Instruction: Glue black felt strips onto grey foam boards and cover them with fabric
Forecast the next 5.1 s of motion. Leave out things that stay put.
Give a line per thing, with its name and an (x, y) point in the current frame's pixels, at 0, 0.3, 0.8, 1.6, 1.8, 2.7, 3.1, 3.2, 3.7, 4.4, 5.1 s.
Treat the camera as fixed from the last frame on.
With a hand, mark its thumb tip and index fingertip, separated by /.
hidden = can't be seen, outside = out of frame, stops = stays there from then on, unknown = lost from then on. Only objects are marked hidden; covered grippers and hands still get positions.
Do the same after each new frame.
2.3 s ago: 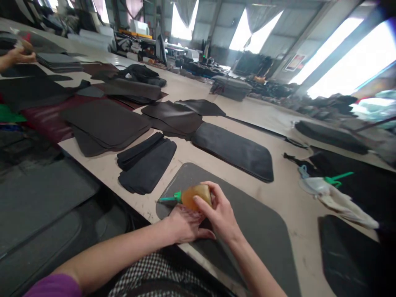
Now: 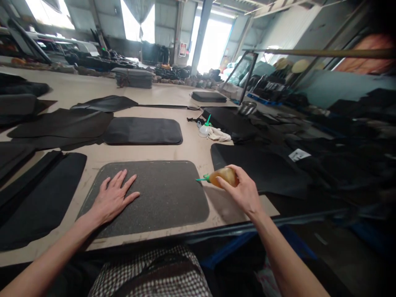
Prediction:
amber glue bottle with green nozzle: (223, 177) (232, 198) (228, 216) (135, 208) (164, 205) (245, 215) (236, 221) (235, 221) (233, 226) (241, 239) (251, 254)
left hand: (136, 193)/(135, 176) (136, 193)/(135, 176) (122, 188)/(125, 176) (84, 220)/(82, 212) (85, 219)/(82, 210) (84, 216)/(81, 210) (84, 214)/(82, 209) (86, 213)/(88, 209) (193, 215)/(201, 218) (194, 215)/(200, 219) (195, 206)/(200, 209)
right hand: (219, 178)/(225, 169) (230, 200)/(238, 189) (222, 226)/(227, 206) (105, 231)/(106, 210) (143, 226)/(143, 205) (251, 219)/(252, 208) (241, 225)/(241, 213) (238, 223)/(239, 213) (239, 226)/(239, 217) unknown

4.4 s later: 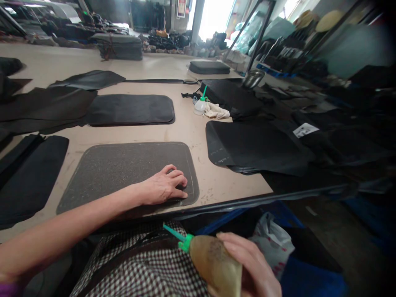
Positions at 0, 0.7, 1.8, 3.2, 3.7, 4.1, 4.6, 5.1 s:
amber glue bottle with green nozzle: (230, 214) (238, 228) (256, 214) hidden (196, 125) stops
black felt strip: hidden hidden hidden outside (8, 149) outside (16, 165) (21, 139)
left hand: (180, 195)/(187, 199) (182, 186)/(186, 189) (186, 190)/(187, 185) (39, 183)/(42, 179) outside/(5, 152) outside outside outside

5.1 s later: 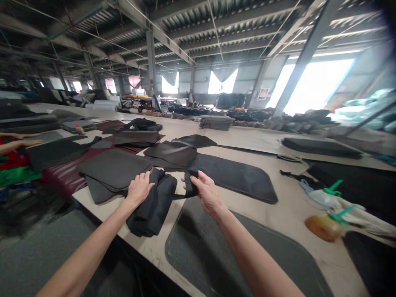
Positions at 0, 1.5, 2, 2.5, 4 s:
black felt strip: (187, 186) outside outside outside (282, 287)
left hand: (158, 181)/(155, 177) (285, 248)/(272, 249) (273, 230)/(267, 230) (271, 230)/(265, 229) (277, 247)/(268, 238)

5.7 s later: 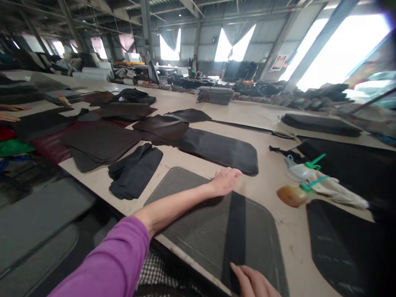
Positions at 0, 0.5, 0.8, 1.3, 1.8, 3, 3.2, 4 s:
black felt strip: hidden (136, 154) (135, 152) (175, 198) (151, 225) (181, 208) (182, 204) (183, 201)
left hand: (235, 179)/(239, 177) (135, 161)/(137, 158) (129, 155)/(131, 156) (152, 203)/(166, 195) (156, 218)/(162, 195) (192, 175)/(188, 179) (196, 172)/(193, 173) (196, 173)/(193, 173)

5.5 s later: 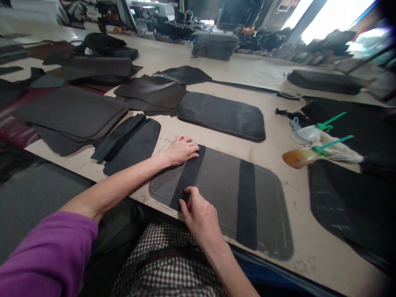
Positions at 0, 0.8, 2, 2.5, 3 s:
black felt strip: (189, 177) (217, 183) (309, 214) stops
black fabric sheet with printed lettering: (356, 210) (356, 210) outside outside (385, 247)
left hand: (198, 156)/(198, 150) (202, 159)/(204, 150) (302, 189)/(292, 182) outside/(390, 221) (375, 223)/(349, 208)
right hand: (185, 201)/(185, 194) (180, 206)/(179, 200) (391, 239)/(393, 251) outside outside

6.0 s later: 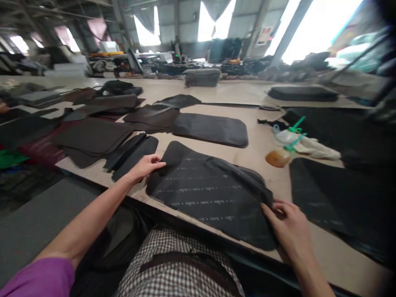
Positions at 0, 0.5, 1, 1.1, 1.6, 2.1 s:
left hand: (167, 163)/(163, 165) (162, 168)/(156, 169) (162, 170)/(159, 169) (162, 170)/(162, 163) (197, 197)/(203, 174) (200, 206)/(211, 183)

